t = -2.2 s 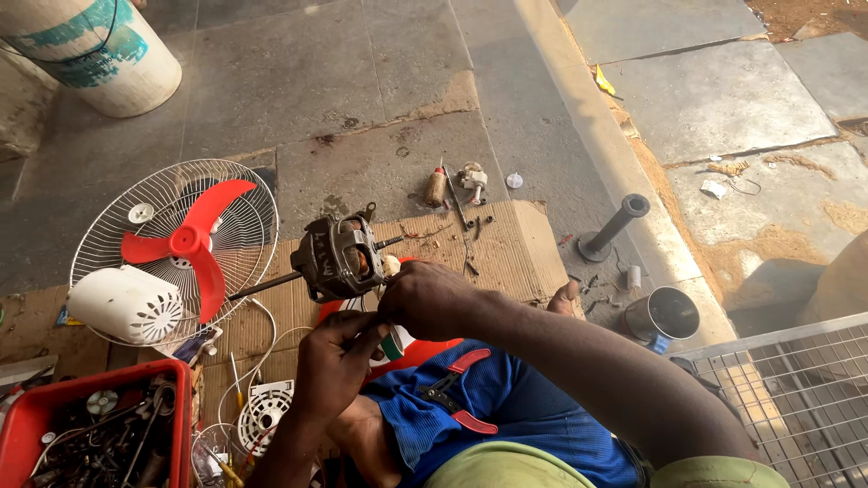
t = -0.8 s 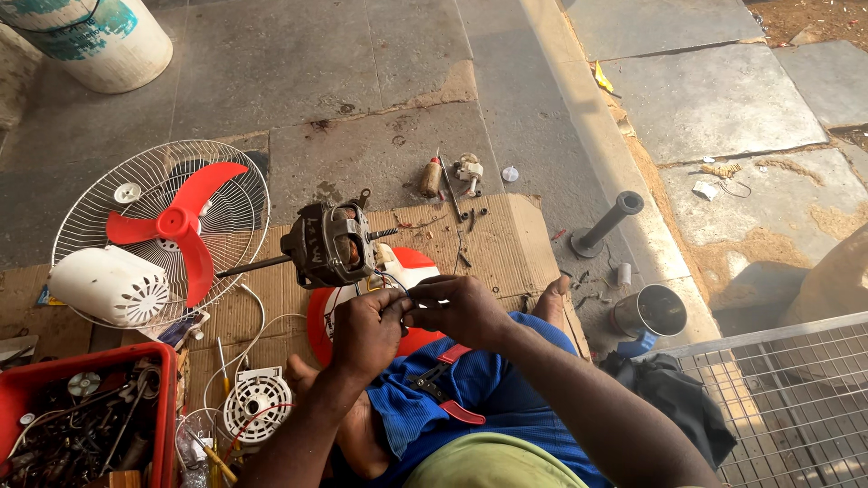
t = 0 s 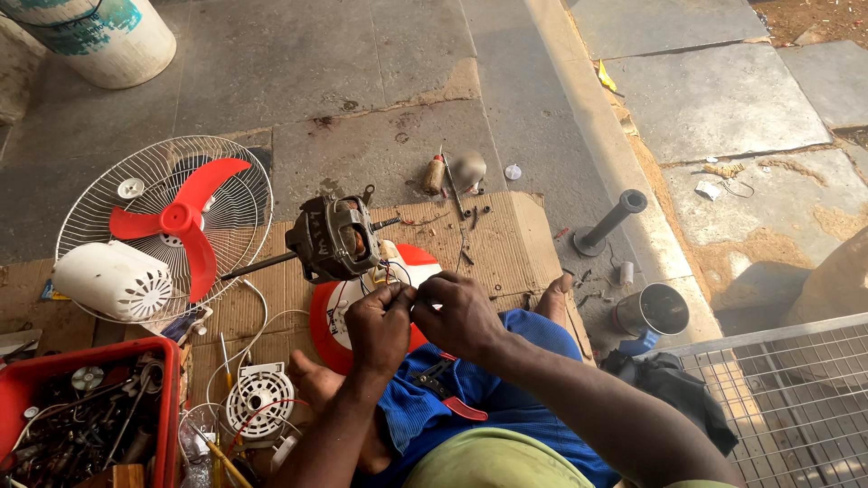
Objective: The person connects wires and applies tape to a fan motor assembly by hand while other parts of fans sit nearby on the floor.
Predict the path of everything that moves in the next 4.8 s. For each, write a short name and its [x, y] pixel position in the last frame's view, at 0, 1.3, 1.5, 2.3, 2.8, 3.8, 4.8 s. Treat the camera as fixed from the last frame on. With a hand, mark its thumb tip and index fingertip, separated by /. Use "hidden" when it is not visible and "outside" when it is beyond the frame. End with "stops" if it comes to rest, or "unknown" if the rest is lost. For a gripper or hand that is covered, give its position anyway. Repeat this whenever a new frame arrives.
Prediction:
red and black motor wires: [393, 275] [362, 287] [353, 287] [373, 287] [375, 284] [352, 306] [383, 302]
left hand: [410, 290]/[415, 289] [356, 309]/[363, 294] [351, 304]/[356, 296] [362, 310]/[367, 300] [364, 311]/[367, 301] [290, 341]/[275, 327] [360, 320]/[355, 310]
right hand: [419, 307]/[421, 302] [382, 301]/[357, 282] [369, 303]/[353, 284] [382, 310]/[378, 295] [391, 310]/[386, 299] [447, 258]/[445, 242] [416, 313]/[413, 307]

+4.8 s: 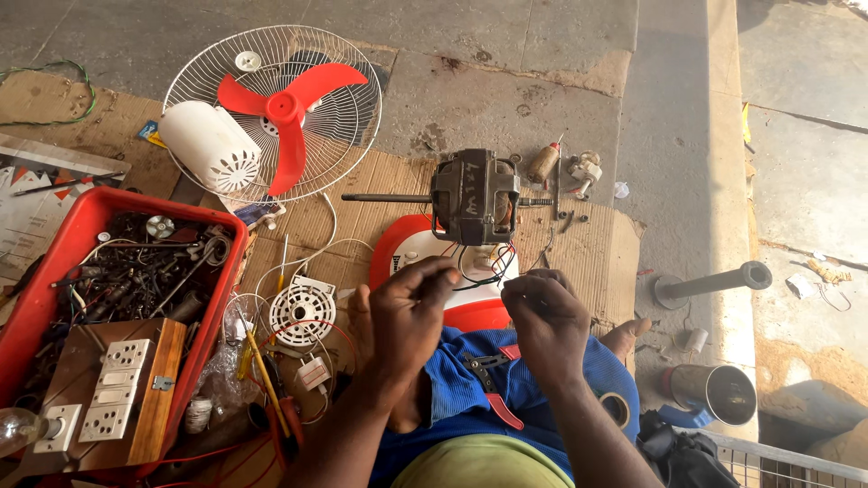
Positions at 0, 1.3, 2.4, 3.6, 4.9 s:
red and black motor wires: [480, 268] [486, 254] [484, 261] [488, 253] [489, 251]
left hand: [453, 275]/[450, 264] [496, 279]/[494, 265] [458, 284]/[465, 269] [499, 286]/[509, 273] [502, 285]/[510, 279]
right hand: [508, 294]/[508, 287] [532, 261]/[510, 263] [522, 281]/[508, 269] [520, 294]/[514, 287] [516, 295]/[511, 285]

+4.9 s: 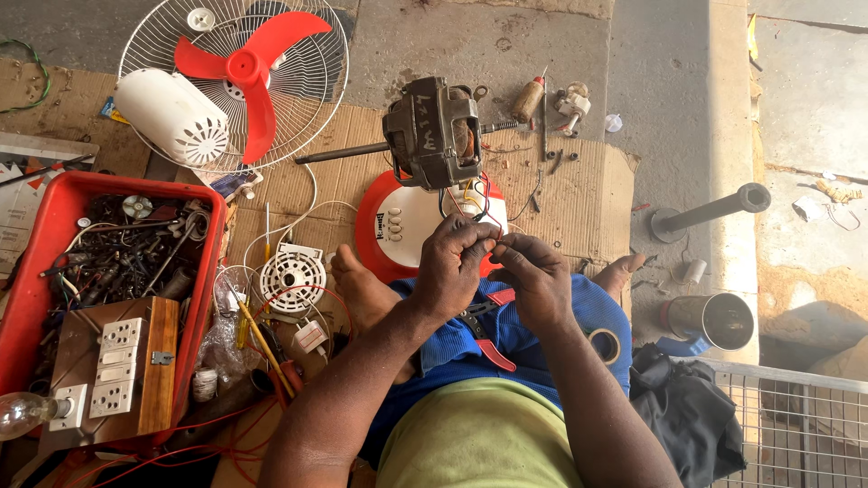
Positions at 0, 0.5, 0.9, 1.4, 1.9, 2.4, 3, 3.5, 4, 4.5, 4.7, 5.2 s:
right hand: [505, 250]/[500, 241] [509, 239]/[505, 247] [506, 258]/[511, 241] [513, 233]/[502, 237] [505, 249]/[511, 234] [524, 242]/[524, 225] [512, 233]/[503, 233] [510, 241]/[512, 236] [507, 251]/[517, 227] [512, 235]/[496, 238] [513, 251]/[523, 226] [511, 235]/[491, 233]

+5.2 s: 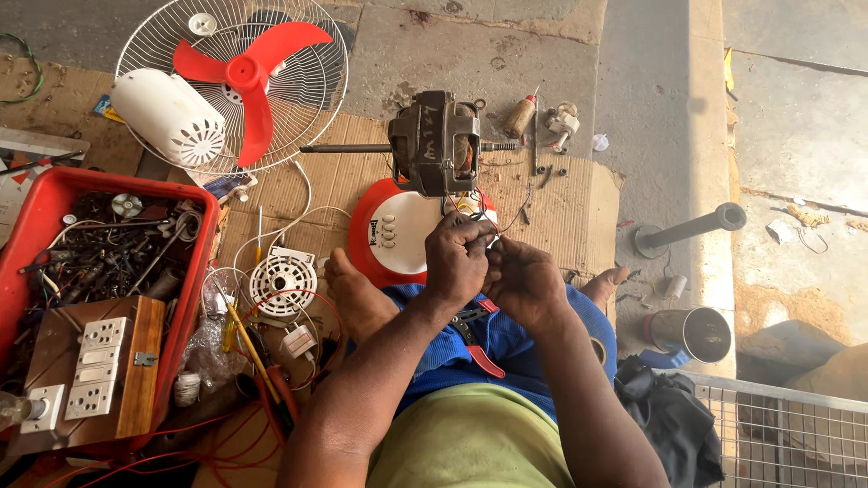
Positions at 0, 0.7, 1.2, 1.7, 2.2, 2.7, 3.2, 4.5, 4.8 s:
right hand: [506, 241]/[486, 239] [500, 256]/[498, 247] [504, 247]/[510, 238] [505, 262]/[515, 240] [509, 242]/[497, 245] [505, 246]/[505, 241] [529, 239]/[519, 245] [505, 249]/[504, 240] [506, 238]/[507, 234]

